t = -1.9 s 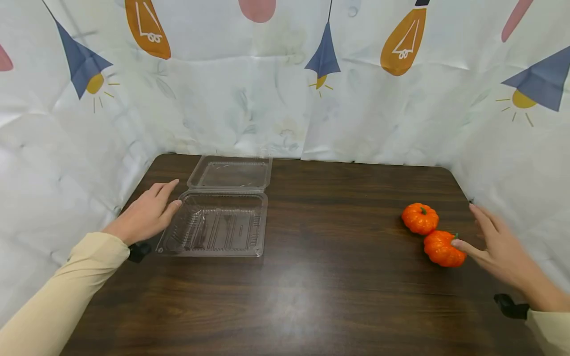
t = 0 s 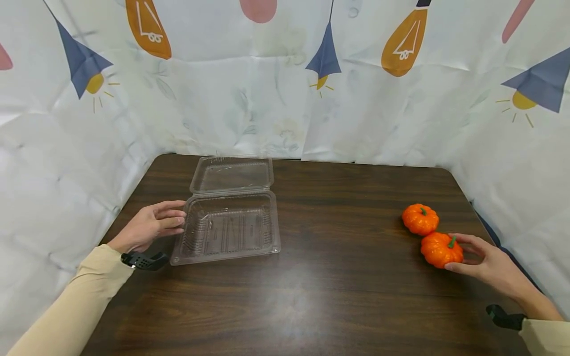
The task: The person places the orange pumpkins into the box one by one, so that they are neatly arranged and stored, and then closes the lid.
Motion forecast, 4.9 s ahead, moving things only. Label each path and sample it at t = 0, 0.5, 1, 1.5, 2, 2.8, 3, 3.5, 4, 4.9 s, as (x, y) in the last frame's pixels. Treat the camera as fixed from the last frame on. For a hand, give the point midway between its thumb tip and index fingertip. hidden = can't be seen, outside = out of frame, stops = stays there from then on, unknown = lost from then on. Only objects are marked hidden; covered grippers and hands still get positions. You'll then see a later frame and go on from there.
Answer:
clear plastic clamshell box: (230, 210) (233, 211) (239, 212) (248, 213) (255, 214) (268, 214) (272, 214) (278, 214) (285, 215) (297, 215)
small orange pumpkin: (442, 250) (441, 249) (443, 243) (435, 234) (421, 225) (392, 213) (384, 211) (364, 210) (347, 209) (318, 208)
left hand: (171, 213) (174, 215) (180, 216) (190, 216) (197, 216) (211, 215) (215, 215) (224, 215) (231, 215) (244, 216)
right hand: (443, 250) (446, 251) (449, 244) (440, 233) (425, 224) (396, 212) (387, 209) (366, 210) (348, 208) (318, 208)

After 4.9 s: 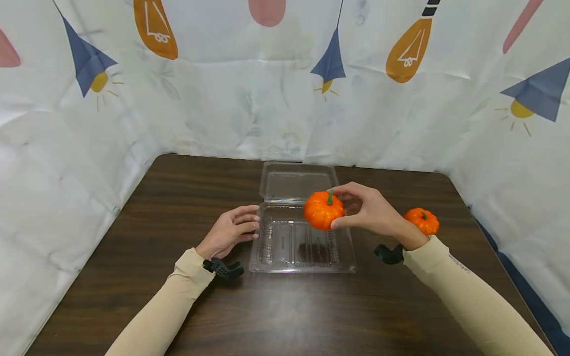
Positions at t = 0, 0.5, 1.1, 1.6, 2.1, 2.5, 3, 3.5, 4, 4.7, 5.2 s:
clear plastic clamshell box: (301, 218) (310, 217) stops
small orange pumpkin: (324, 211) (311, 213) (303, 220) (300, 228) (299, 236) stops
left hand: (248, 217) (257, 216) (261, 217) stops
right hand: (323, 211) (310, 213) (300, 218) (295, 226) (293, 234) (291, 237) (291, 236) (301, 228) (314, 218) (337, 204) (360, 196)

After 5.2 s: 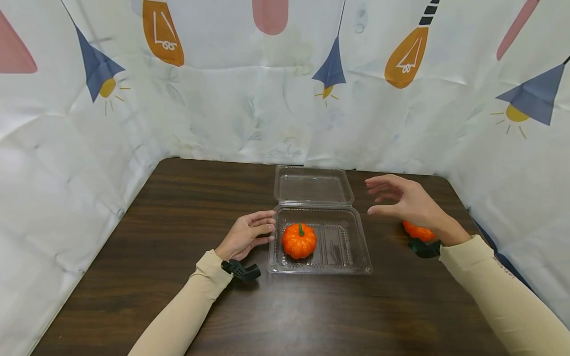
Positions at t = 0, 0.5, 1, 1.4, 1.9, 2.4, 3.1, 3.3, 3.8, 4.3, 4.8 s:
small orange pumpkin: (419, 229) (419, 229) (419, 229) (419, 229) (419, 229) (419, 229) (419, 229) (419, 229) (420, 223) (420, 220) (420, 215)
right hand: (362, 198) (381, 196) (401, 198) (414, 199) (424, 203) (428, 210) (423, 220) (421, 221) (419, 222) (419, 219) (421, 215)

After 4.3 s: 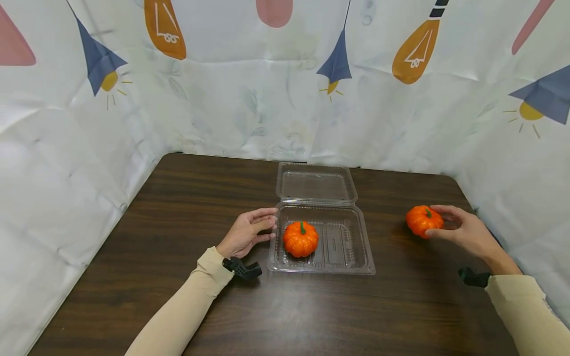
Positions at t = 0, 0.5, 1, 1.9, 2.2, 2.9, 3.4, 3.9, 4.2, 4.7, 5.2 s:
small orange pumpkin: (425, 222) (425, 216) (418, 215) (395, 212) (388, 211) (375, 210) (365, 212) (353, 214) (347, 218) (340, 224) (337, 230)
right hand: (424, 220) (426, 215) (419, 213) (396, 210) (389, 209) (376, 210) (366, 212) (353, 216) (347, 219) (339, 226) (334, 231)

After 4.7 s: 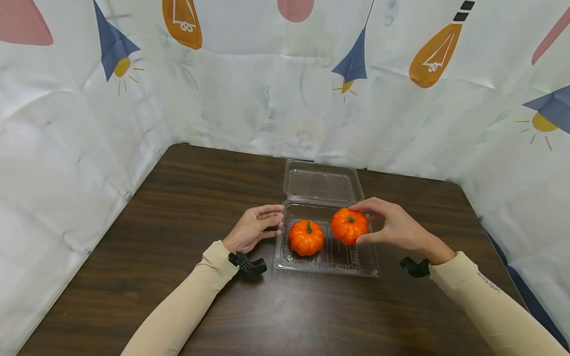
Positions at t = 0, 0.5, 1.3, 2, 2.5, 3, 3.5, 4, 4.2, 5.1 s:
small orange pumpkin: (349, 225) (346, 230) (342, 234) (342, 238) (338, 244) stops
right hand: (347, 227) (342, 232) (335, 237) (334, 237) (338, 234) (346, 224) (360, 202) (369, 184) (371, 180) (363, 183)

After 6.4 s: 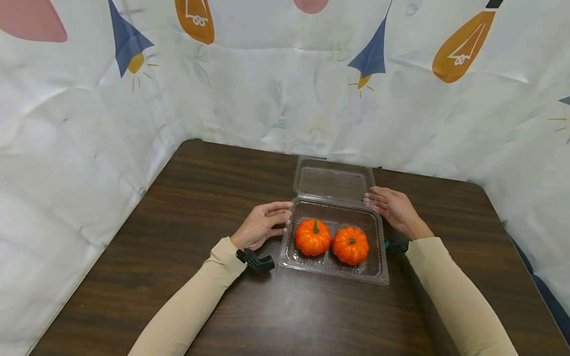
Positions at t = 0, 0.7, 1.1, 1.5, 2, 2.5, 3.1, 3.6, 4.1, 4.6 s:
right hand: (367, 189) (369, 189) (369, 187) (369, 183) (369, 177) (371, 173) (373, 172) (377, 173) (381, 169) (387, 168)

